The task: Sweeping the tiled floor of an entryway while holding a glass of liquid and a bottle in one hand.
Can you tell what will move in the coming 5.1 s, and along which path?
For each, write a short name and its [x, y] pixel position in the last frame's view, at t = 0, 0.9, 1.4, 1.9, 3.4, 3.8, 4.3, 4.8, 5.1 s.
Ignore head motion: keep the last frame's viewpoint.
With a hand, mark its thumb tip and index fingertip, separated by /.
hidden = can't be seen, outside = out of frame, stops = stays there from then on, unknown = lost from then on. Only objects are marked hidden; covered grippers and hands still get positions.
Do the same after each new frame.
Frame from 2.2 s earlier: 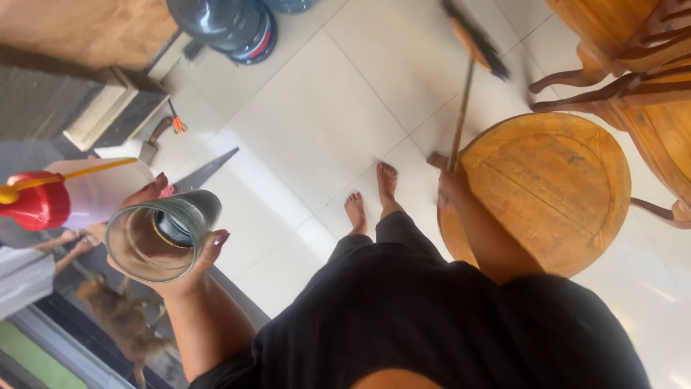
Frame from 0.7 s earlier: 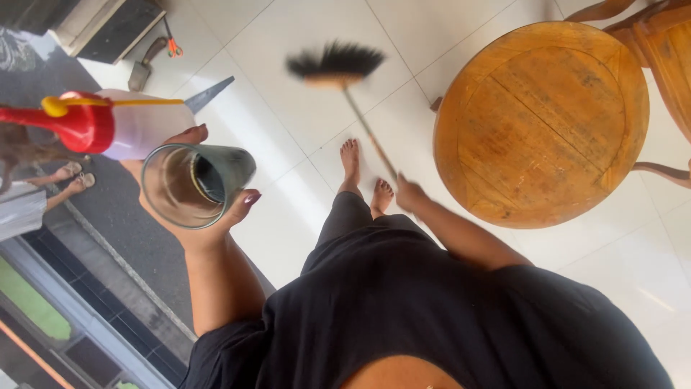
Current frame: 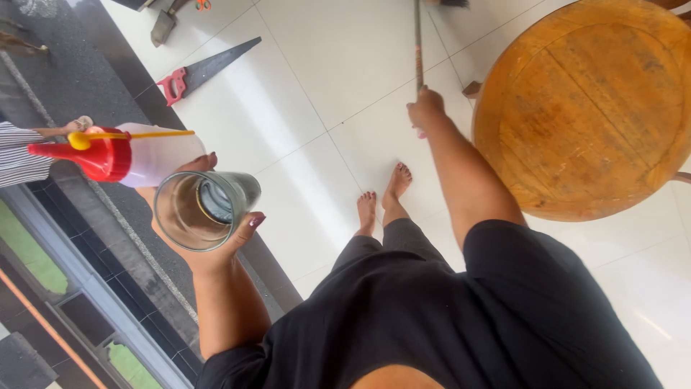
black-bristled broom: [418, 32] [445, 45] [310, 129] [362, 59] [321, 328] [239, 362] [186, 351] [195, 305] [197, 288]
drinking glass with dark liquid: [207, 206] [206, 152] [187, 144] [186, 109] outside outside outside outside outside
squeeze bottle with red cap: [127, 155] [130, 83] [113, 77] [127, 27] outside outside outside outside outside
left hand: [264, 212]/[203, 170] [263, 170]/[205, 116] [243, 165]/[184, 104] [233, 138]/[188, 67] outside/[342, 386] outside outside outside outside
right hand: [408, 112]/[422, 91] [442, 149]/[455, 127] [379, 204]/[376, 188] [382, 149]/[381, 152] [264, 317]/[269, 312] [182, 328]/[188, 322] [165, 309]/[169, 307] [197, 252]/[193, 255] [180, 266]/[187, 255]

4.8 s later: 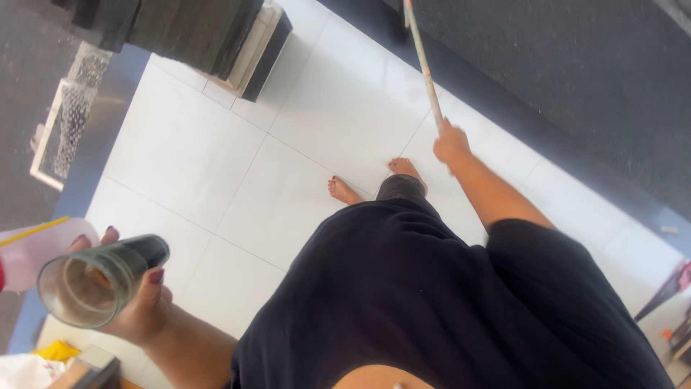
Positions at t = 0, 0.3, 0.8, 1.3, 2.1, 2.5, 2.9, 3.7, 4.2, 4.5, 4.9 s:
black-bristled broom: [417, 38] [432, 167] [410, 71] [522, 71] outside outside outside [289, 136] [287, 169] [248, 184] [156, 212]
drinking glass with dark liquid: [100, 280] [107, 205] [121, 183] [122, 4] outside outside [22, 97] outside outside outside outside
squeeze bottle with red cap: [38, 251] [50, 168] [64, 125] outside outside outside outside outside outside outside outside
left hand: [159, 267]/[68, 264] [168, 210]/[80, 185] [180, 193]/[86, 155] [192, 25]/outside outside outside [86, 122]/[42, 56] [52, 295]/outside outside outside outside
right hand: [451, 141]/[455, 125] [465, 242]/[462, 236] [403, 141]/[407, 141] [490, 148]/[499, 144] outside [322, 9]/[321, 5] [360, 109]/[368, 86] [317, 223]/[322, 209] [305, 264]/[308, 241] [242, 269]/[255, 247] [189, 307]/[201, 281]

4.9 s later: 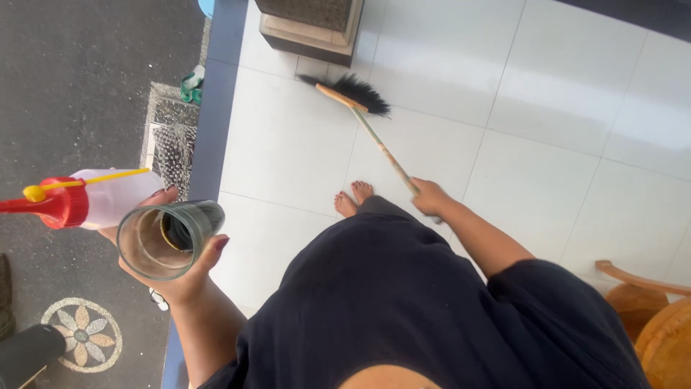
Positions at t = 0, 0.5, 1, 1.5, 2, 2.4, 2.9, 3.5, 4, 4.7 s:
black-bristled broom: [358, 117] [442, 155] [182, 84] [138, 189] outside outside outside [95, 95] [284, 131] [99, 187]
drinking glass with dark liquid: [170, 238] [78, 253] outside outside outside outside outside outside outside outside
squeeze bottle with red cap: [92, 199] outside outside outside outside outside outside outside outside outside
left hand: [223, 235]/[151, 201] [132, 244]/[50, 211] outside outside outside outside outside outside outside outside
right hand: [422, 203]/[418, 180] [430, 206]/[436, 207] [238, 152]/[240, 150] [203, 196]/[200, 186] [197, 5]/[203, 2] [216, 3]/outside [182, 85]/[186, 64] [162, 168]/[169, 152] [284, 216]/[303, 203] [188, 265]/[195, 242]

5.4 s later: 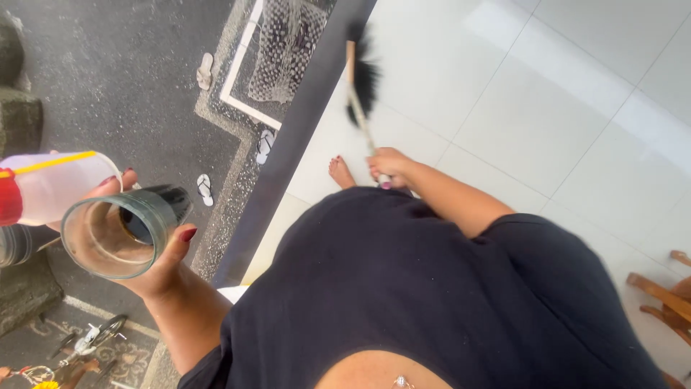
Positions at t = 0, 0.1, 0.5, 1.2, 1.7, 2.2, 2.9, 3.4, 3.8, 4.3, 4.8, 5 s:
black-bristled broom: [356, 103] [329, 86] [395, 90] [305, 243] [345, 269] [365, 86] [488, 150] [271, 10] outside [202, 40] [242, 54] [231, 49]
drinking glass with dark liquid: [124, 230] [137, 253] [240, 335] outside outside outside [195, 259] [11, 154] outside outside outside outside
squeeze bottle with red cap: [52, 187] [71, 212] [192, 317] outside outside outside [115, 225] outside outside outside outside outside
left hand: [188, 228]/[89, 194] [202, 245]/[104, 216] [291, 316]/[216, 317] outside outside outside [252, 255]/[167, 231] [77, 155]/outside [37, 105]/outside outside outside outside
right hand: [370, 160]/[374, 163] [366, 154]/[367, 153] [456, 179]/[452, 154] [414, 244]/[403, 230] [415, 242]/[408, 239] [450, 164]/[444, 141] [474, 214]/[482, 211] [339, 92]/[340, 68] [282, 37]/[283, 29] [281, 88]/[278, 78] [271, 130]/[278, 106] [266, 112]/[275, 104]

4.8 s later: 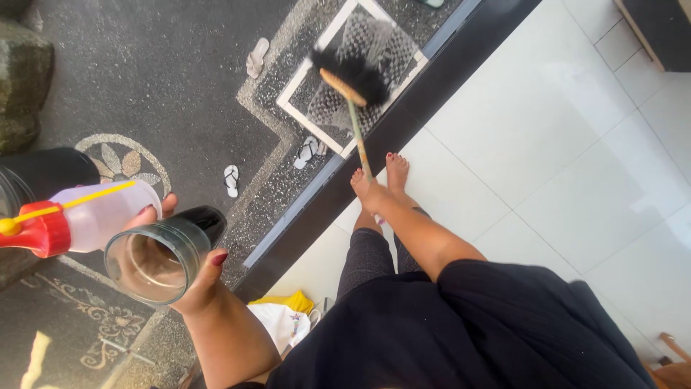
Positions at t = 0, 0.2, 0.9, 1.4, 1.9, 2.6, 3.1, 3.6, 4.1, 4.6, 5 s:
black-bristled broom: [352, 106] [350, 110] [293, 166] [439, 50] outside outside outside outside outside outside outside
drinking glass with dark liquid: [163, 255] [155, 257] [105, 311] [176, 303] [492, 293] outside outside hidden hidden hidden hidden
squeeze bottle with red cap: [84, 218] [69, 217] [9, 284] [82, 265] [531, 197] hidden hidden hidden hidden hidden hidden
left hand: [223, 251]/[141, 216] [217, 252]/[129, 216] [177, 300]/[76, 273] [241, 304]/[143, 259] [532, 323]/[482, 211] outside outside unknown
right hand: [368, 200]/[377, 171] [377, 194]/[382, 180] [360, 210]/[356, 200] [442, 159]/[443, 151] [577, 229]/[583, 229] [600, 137]/[600, 122] [637, 188]/[637, 170] [651, 221]/[646, 227] outside outside outside

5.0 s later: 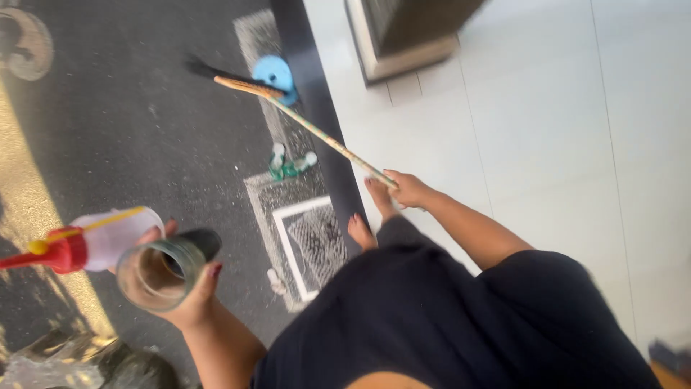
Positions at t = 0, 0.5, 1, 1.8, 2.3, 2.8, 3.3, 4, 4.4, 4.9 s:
black-bristled broom: [278, 104] [475, 162] [391, 214] [607, 321] outside outside outside outside outside outside
drinking glass with dark liquid: [166, 270] [222, 314] [406, 355] outside outside outside outside outside outside outside
squeeze bottle with red cap: [95, 241] [171, 283] [402, 324] outside outside outside outside outside outside outside
left hand: [219, 270]/[149, 241] [266, 327]/[200, 286] [441, 371]/[387, 314] outside outside outside outside outside outside outside
right hand: [394, 193]/[387, 176] [460, 270]/[475, 251] [439, 292]/[441, 277] [521, 364]/[517, 364] outside outside outside outside outside outside

